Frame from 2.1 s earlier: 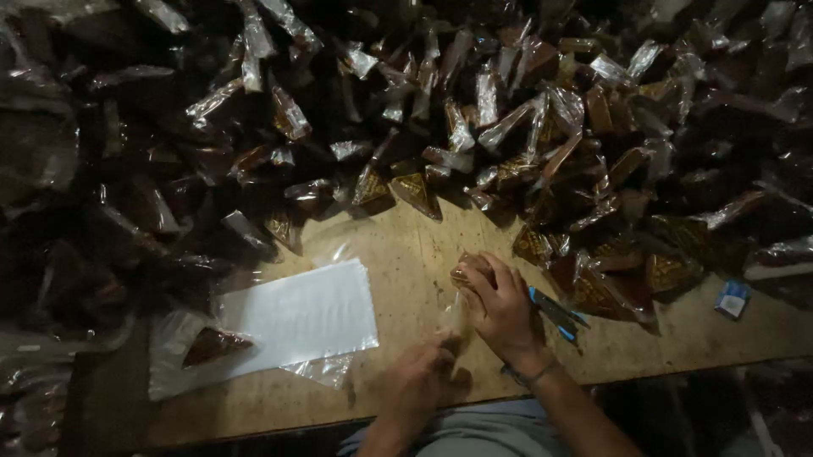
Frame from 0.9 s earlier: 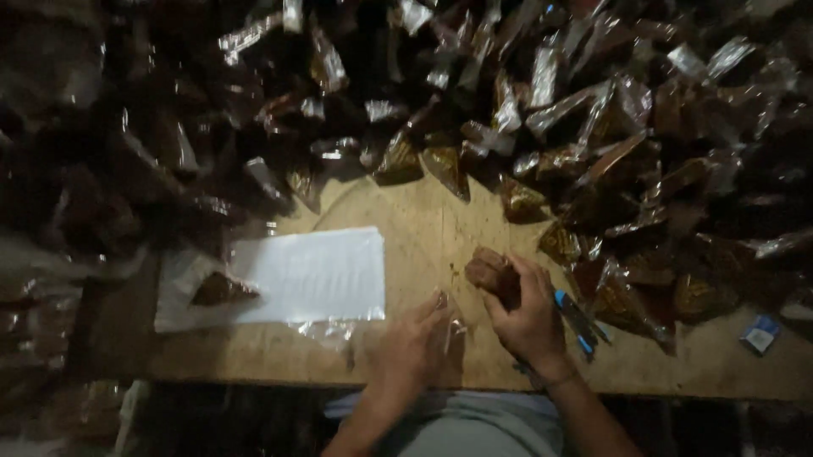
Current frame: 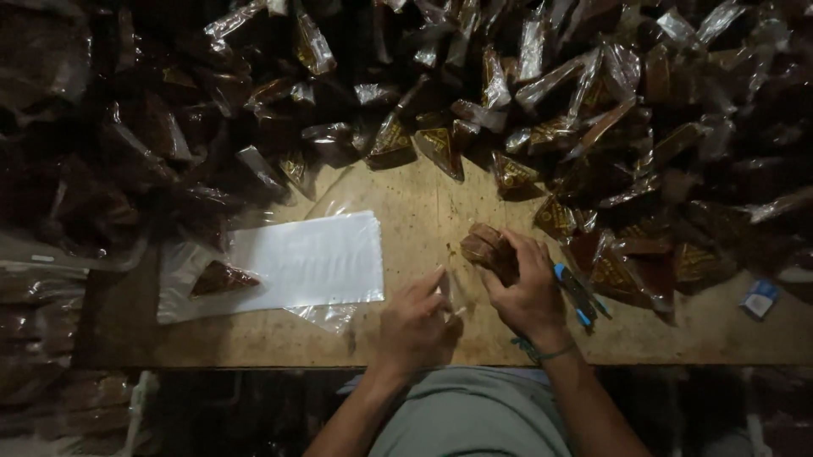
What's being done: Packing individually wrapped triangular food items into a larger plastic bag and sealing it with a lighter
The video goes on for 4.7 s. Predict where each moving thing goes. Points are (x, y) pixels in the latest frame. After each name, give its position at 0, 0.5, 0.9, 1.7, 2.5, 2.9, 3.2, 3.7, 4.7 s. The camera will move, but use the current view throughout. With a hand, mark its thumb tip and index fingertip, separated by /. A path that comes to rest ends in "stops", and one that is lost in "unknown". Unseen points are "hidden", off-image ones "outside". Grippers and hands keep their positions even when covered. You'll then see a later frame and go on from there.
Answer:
clear plastic bag: (450, 294) (446, 270) (420, 273) (451, 243) (460, 278) (465, 291) (457, 288) (441, 266) (449, 242)
bunch of wrapped brown triangles: (489, 250) (484, 256) (483, 291) (538, 286) (491, 263) (498, 263) (499, 272) (489, 292) (480, 251)
left hand: (446, 307)/(448, 314) (447, 306)/(455, 256) (440, 315)/(461, 261) (490, 254)/(476, 245) (472, 301)/(479, 275) (462, 309)/(464, 305) (449, 321)/(459, 304) (444, 301)/(464, 264) (464, 289)/(457, 249)
right hand: (478, 268)/(500, 230) (494, 288)/(503, 245) (479, 310)/(495, 269) (523, 304)/(564, 273) (484, 284)/(510, 247) (490, 288)/(513, 251) (496, 298)/(517, 259) (488, 313)/(510, 275) (475, 276)/(508, 222)

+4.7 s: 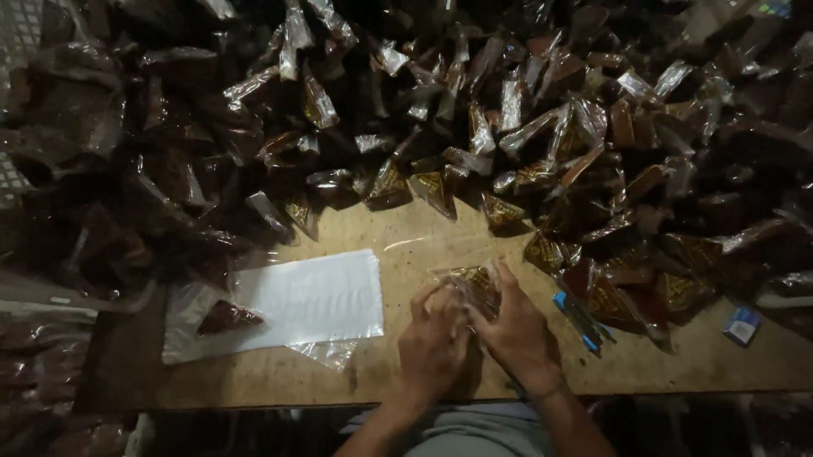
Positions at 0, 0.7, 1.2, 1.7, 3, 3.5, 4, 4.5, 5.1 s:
bunch of wrapped brown triangles: (473, 287) (461, 271) (454, 269) (454, 269) (454, 269) (454, 269) (454, 269) (454, 269) (437, 273)
wrapped brown triangle: (545, 253) (545, 253) (542, 249) (532, 242) (464, 327) (489, 291) (514, 350) (461, 339) (452, 316)
left hand: (459, 324)/(451, 286) (462, 325)/(455, 287) (452, 321)/(452, 289) (476, 333)/(450, 284) (437, 301)/(454, 262) (465, 317)/(463, 312) (457, 319)/(448, 315) (439, 334)/(418, 299) (448, 349)/(434, 297)
right hand: (470, 312)/(498, 260) (461, 290)/(471, 263) (511, 274)/(519, 253) (538, 265)/(537, 244) (473, 347)/(467, 300) (488, 312)/(508, 275) (530, 391)/(535, 347) (476, 359)/(484, 325) (464, 330)/(463, 308)

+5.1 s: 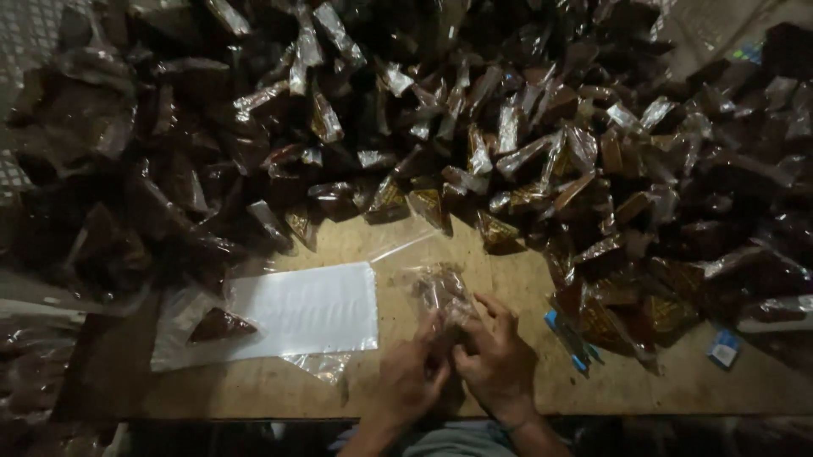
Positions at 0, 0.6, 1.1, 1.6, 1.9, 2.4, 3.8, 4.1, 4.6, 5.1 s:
clear plastic bag: (438, 289) (444, 292) (439, 296) (447, 304) (439, 309) (437, 292) (418, 275) (417, 282) stops
bunch of wrapped brown triangles: (440, 286) (450, 288) (434, 279) (423, 266) (416, 259) (406, 247) stops
wrapped brown triangle: (457, 324) (466, 310) hidden hidden hidden (411, 269) stops
wrapped brown triangle: (568, 300) (568, 300) (568, 300) (568, 300) (568, 300) (583, 300) (486, 302) (497, 281) (501, 251) (476, 304)
left hand: (445, 364)/(433, 310) (465, 324)/(464, 280) (468, 326)/(474, 313) (454, 293)/(431, 253) (435, 261)/(415, 226) (487, 370)/(486, 333) (420, 345)/(429, 324) (433, 359)/(433, 349) (455, 349)/(427, 307) (445, 370)/(447, 352)
right hand: (462, 344)/(462, 322) (467, 343)/(461, 310) (473, 322)/(465, 293) (470, 322)/(465, 293) (504, 383)/(494, 333) (590, 318)/(609, 282) (480, 333)/(501, 329) (490, 322)/(477, 299) (513, 277)/(500, 249) (476, 303)/(482, 286)

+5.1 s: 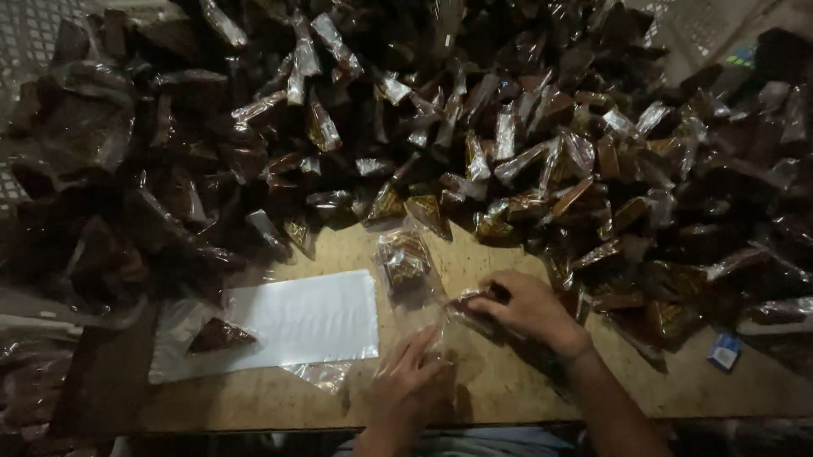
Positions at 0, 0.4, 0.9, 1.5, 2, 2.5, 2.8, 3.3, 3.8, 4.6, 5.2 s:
clear plastic bag: (417, 289) (420, 290) (415, 287) (416, 289) (417, 295) (420, 286) (420, 288) (420, 294) (429, 302) (436, 310) (432, 293)
bunch of wrapped brown triangles: (403, 254) (403, 254) (403, 254) (403, 254) (403, 254) (403, 254) (407, 264) (409, 269) (416, 268) (428, 279) (424, 261)
wrapped brown triangle: (408, 275) (408, 275) (408, 275) (408, 275) (408, 275) (408, 275) (418, 282) (419, 288) (423, 288) hidden hidden
wrapped brown triangle: (475, 308) (480, 301) (480, 301) (478, 327) (483, 295) (510, 330) (487, 348) (472, 350) (450, 336) (449, 323) (441, 300)
wrapped brown triangle: (493, 228) (493, 222) (526, 242) (478, 317) (484, 288) (512, 324) (492, 339) (476, 345) (454, 331) (452, 317) (444, 295)
left hand: (445, 376)/(447, 357) (432, 364)/(442, 350) (442, 361)/(430, 367) (439, 373)/(442, 357) (444, 372)/(446, 363) (440, 359)/(442, 335) (451, 370)/(466, 321) (461, 362)/(471, 323) (467, 390)/(484, 369) (459, 405)/(473, 391) (448, 369)/(443, 334)
right hand: (475, 308)/(480, 290) (475, 227)/(505, 229) (529, 244)/(517, 226) (465, 341)/(469, 325) (475, 313)/(480, 281) (517, 351)/(539, 302) (480, 375)/(513, 344) (479, 387)/(471, 364) (481, 357)/(482, 316) (454, 330)/(457, 310) (449, 318)/(465, 326)

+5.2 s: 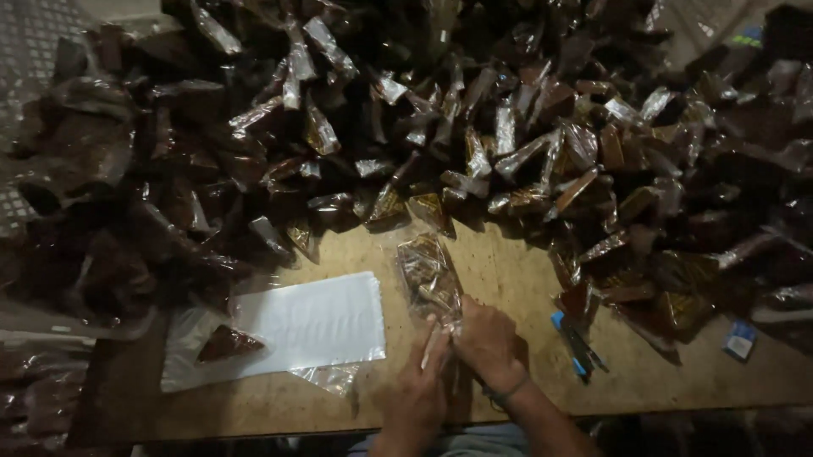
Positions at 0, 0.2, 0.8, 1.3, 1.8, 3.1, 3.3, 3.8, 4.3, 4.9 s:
bunch of wrapped brown triangles: (422, 258) (423, 256) (412, 243) (412, 243) (412, 243) (412, 243) (412, 243) (412, 243) (408, 246) (411, 252)
wrapped brown triangle: (438, 297) (440, 296) (429, 280) (429, 280) (429, 280) (429, 280) (429, 280) (429, 280) (420, 283) hidden
wrapped brown triangle: (441, 292) (442, 291) (432, 275) (432, 275) (432, 275) (432, 275) (432, 275) (432, 275) (423, 279) hidden
blue stapler: (574, 343) (574, 343) (563, 328) (550, 356) stops
wrapped brown triangle: (575, 302) (575, 302) (575, 302) (577, 305) (463, 337) (482, 293) (483, 287) (484, 384) (432, 342) (433, 318)
left hand: (450, 366)/(444, 330) (429, 369)/(437, 325) (437, 341)/(430, 315) (461, 379)/(456, 372) (481, 360)/(453, 306) (457, 341)/(436, 294) (464, 366)/(448, 363) (432, 355)/(393, 323) (428, 372)/(413, 360) (459, 378)/(454, 348)
right hand: (451, 314)/(467, 321) (447, 317)/(465, 320) (553, 335)/(571, 307) (557, 320)/(588, 285) (464, 358)/(481, 347) (477, 324)/(485, 290) (484, 306)/(491, 265) (513, 420)/(495, 371) (441, 357)/(434, 332) (446, 330)/(474, 285)

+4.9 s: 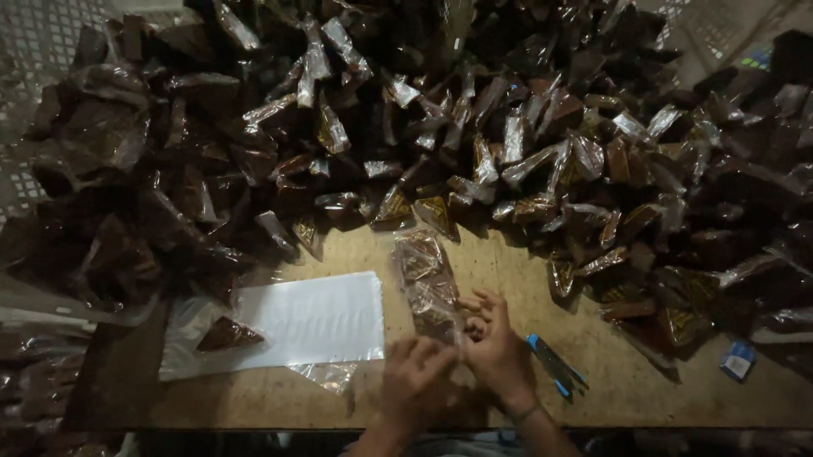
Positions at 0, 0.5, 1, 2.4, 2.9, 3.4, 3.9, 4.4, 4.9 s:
clear plastic bag: (429, 289) (429, 283) (435, 298) (421, 282) (419, 278) (422, 278) (418, 279) (415, 277) (412, 275)
bunch of wrapped brown triangles: (419, 254) (419, 253) (431, 259) (406, 237) stops
wrapped brown triangle: (438, 320) (435, 309) (440, 314) (421, 283) (416, 281) stops
wrapped brown triangle: hidden (586, 218) (586, 218) (579, 205) (533, 248) (488, 300) (488, 300) (475, 316) (478, 311)
wrapped brown triangle: hidden hidden hidden hidden (584, 230) (584, 233) (549, 259) (471, 305) (479, 302)
left hand: (463, 381)/(458, 351) (457, 357)/(461, 334) (456, 373)/(458, 370) (446, 358)/(446, 335) (458, 341)/(454, 306) (446, 351)/(458, 325) (478, 374)/(469, 327) (439, 342)/(443, 313) (433, 336)/(435, 312)
right hand: (451, 334)/(480, 290) (459, 335)/(465, 292) (446, 336)/(446, 298) (544, 230)/(549, 191) (539, 267)/(551, 240) (561, 244)/(608, 213) (539, 282)/(544, 245) (475, 314)/(469, 296) (484, 327)/(488, 285)

